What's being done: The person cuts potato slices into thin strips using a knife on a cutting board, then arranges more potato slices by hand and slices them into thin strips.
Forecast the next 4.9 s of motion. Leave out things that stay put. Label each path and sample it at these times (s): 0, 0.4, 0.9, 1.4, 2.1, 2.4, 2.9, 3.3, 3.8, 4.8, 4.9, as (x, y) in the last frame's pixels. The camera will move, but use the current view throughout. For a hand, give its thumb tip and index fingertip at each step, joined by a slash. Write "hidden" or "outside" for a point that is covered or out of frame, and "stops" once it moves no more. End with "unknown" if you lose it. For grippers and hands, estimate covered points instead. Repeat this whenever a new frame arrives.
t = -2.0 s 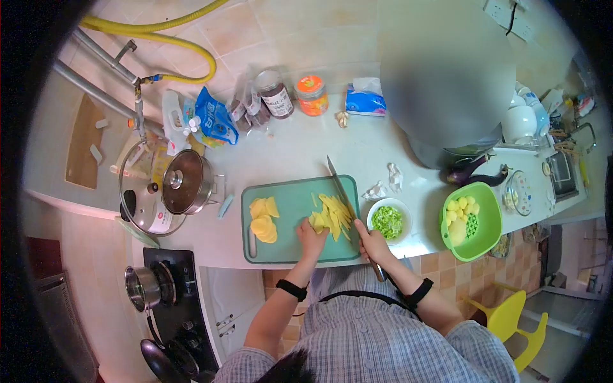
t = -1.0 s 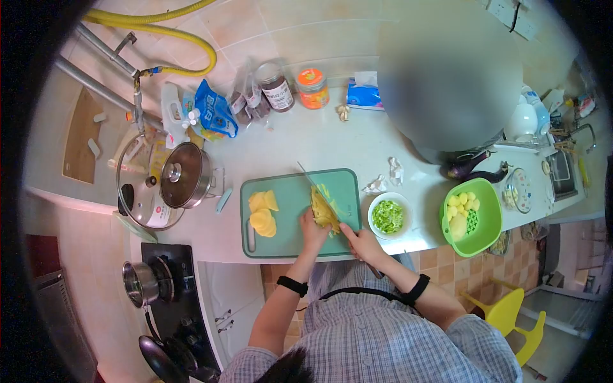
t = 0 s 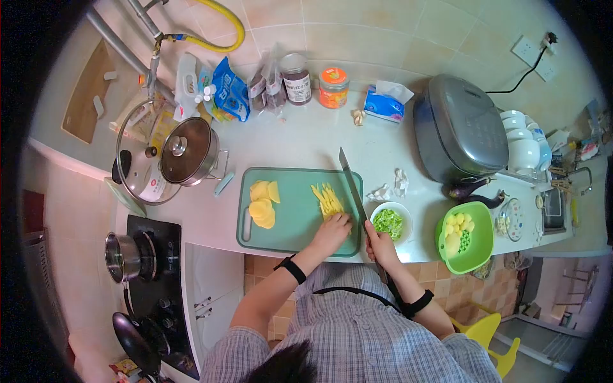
kitchen knife: (358, 202) (351, 207) (349, 199) (344, 204) (313, 218) (303, 210) (303, 202) stops
half-round potato slices: (274, 191) (274, 191) (274, 191) (276, 189) (308, 217) stops
left hand: (346, 234)/(347, 225) (336, 224)/(339, 215) (262, 208)/(254, 195) (274, 193)/(269, 182) (300, 216)/(301, 220) (298, 226)/(300, 226) (290, 227)/(297, 219) stops
right hand: (367, 222)/(370, 247) (361, 224)/(366, 247) (360, 219)/(363, 242) (351, 228)/(350, 252) (318, 240)/(319, 263) (307, 233)/(309, 257) (306, 223)/(304, 247) stops

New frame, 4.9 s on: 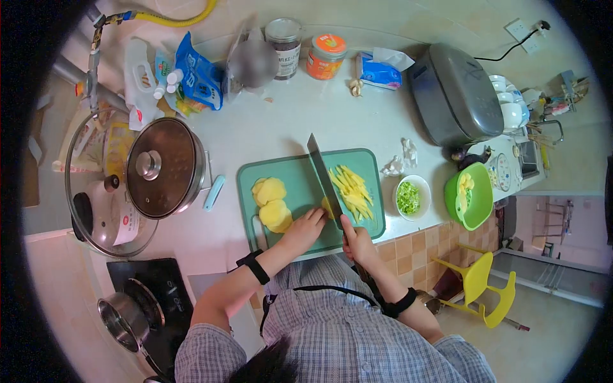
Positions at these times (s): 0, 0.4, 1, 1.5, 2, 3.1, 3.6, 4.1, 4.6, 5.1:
kitchen knife: (332, 197) (331, 201) (329, 204) (329, 203) (327, 200) (377, 200) (393, 199) (388, 198) (369, 199) (368, 202)
half-round potato slices: (327, 207) (326, 206) (324, 210) (324, 209) (325, 208) (339, 204) hidden hidden hidden hidden
left hand: (317, 228)/(323, 216) (318, 229)/(322, 218) (312, 232)/(317, 217) (316, 230)/(321, 218) (316, 231)/(320, 220) (340, 218)/(330, 203) (324, 183)/(324, 164) (322, 205)/(328, 187) (277, 223)/(264, 208) (270, 219)/(261, 212)
right hand: (344, 216)/(347, 243) (342, 219)/(349, 246) (341, 221)/(345, 246) (340, 220)/(345, 246) (338, 221)/(346, 242) (393, 219)/(397, 242) (407, 215)/(409, 238) (404, 215)/(405, 239) (385, 217)/(390, 239) (381, 221)/(382, 245)

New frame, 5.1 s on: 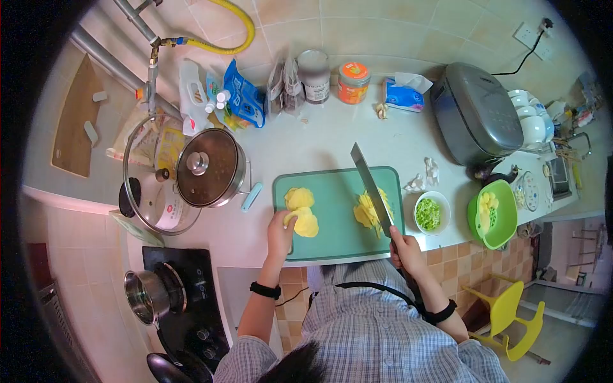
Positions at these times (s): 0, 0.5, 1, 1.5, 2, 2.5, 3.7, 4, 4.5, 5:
kitchen knife: (381, 210) (372, 218) (371, 223) (367, 223) stops
stack of round potato slices: (305, 222) (307, 222) (313, 225) (320, 222) (313, 225) (323, 223) (308, 226) stops
left hand: (297, 222)/(290, 215) (302, 225)/(296, 217) (302, 215)/(300, 206) (321, 229)/(321, 214) (304, 201)/(302, 192) (324, 229)/(327, 213) (307, 232)/(300, 216) (310, 234)/(303, 220) (299, 229)/(294, 223) (303, 235)/(299, 225)
right hand: (392, 227)/(393, 252) (383, 236)/(383, 260) (381, 243)/(379, 266) (377, 243)/(377, 267) (375, 242)/(374, 266) stops

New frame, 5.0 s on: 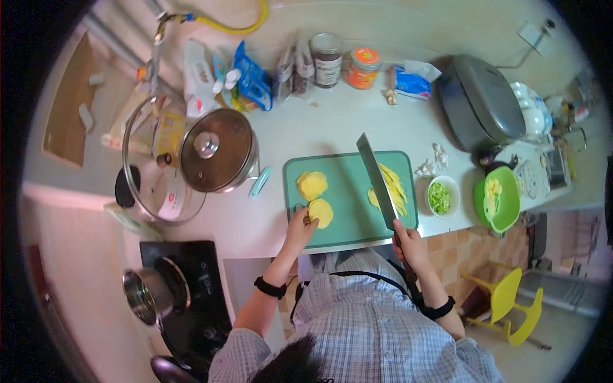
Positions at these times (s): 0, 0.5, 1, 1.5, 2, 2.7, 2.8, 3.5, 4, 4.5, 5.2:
kitchen knife: (386, 202) (380, 202) (388, 206) (384, 203) (374, 199) (377, 200) (377, 198) (367, 192) (365, 194) (374, 199) (366, 196)
stack of round potato slices: (320, 214) (324, 209) (352, 205) (358, 205) stops
left hand: (317, 221)/(312, 210) (328, 214)/(310, 206) (358, 217)/(340, 202) (357, 220)/(354, 190) (359, 216)/(350, 188) (354, 219)/(348, 198) (349, 215)/(347, 195) (348, 222)/(357, 210) (348, 225)/(356, 212) (350, 223)/(358, 209) (346, 224)/(354, 212)
right hand: (395, 221)/(397, 245) (396, 217)/(397, 240) (404, 215)/(410, 237) (397, 212)/(404, 235) (387, 211)/(391, 236) (388, 215)/(389, 239) (389, 214)/(389, 239) (381, 210)/(385, 235) (376, 214)/(381, 239) (384, 218)/(388, 240) (379, 214)/(383, 239)

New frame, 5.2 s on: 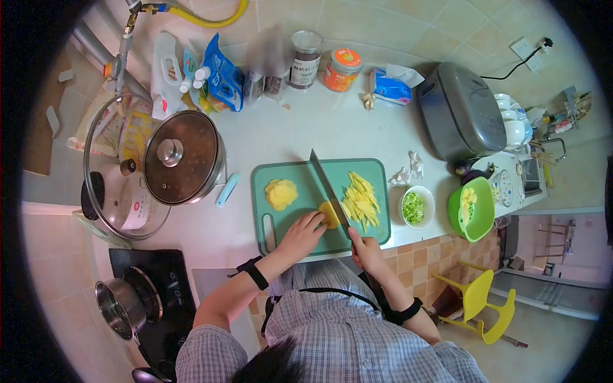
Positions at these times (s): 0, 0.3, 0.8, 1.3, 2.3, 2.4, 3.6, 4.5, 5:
kitchen knife: (338, 209) (336, 209) (336, 210) (339, 209) (332, 210) (332, 210) (341, 214) (351, 215) (340, 217)

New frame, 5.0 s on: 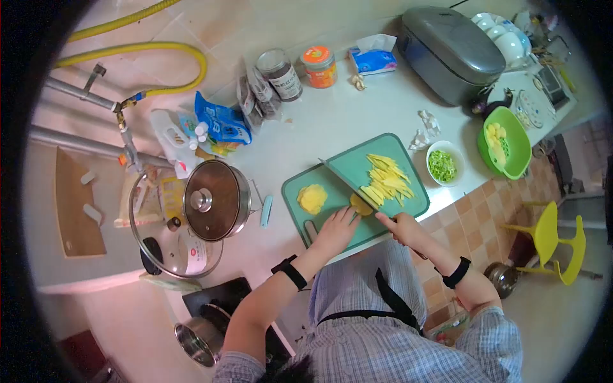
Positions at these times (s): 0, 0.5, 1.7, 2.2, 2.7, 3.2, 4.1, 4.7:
right hand: (379, 215)/(396, 236) (382, 212)/(398, 236) (378, 213)/(392, 236) (378, 211)/(389, 236) (376, 214)/(392, 239) (371, 212)/(386, 236) (375, 210)/(386, 235) (370, 217)/(380, 236)

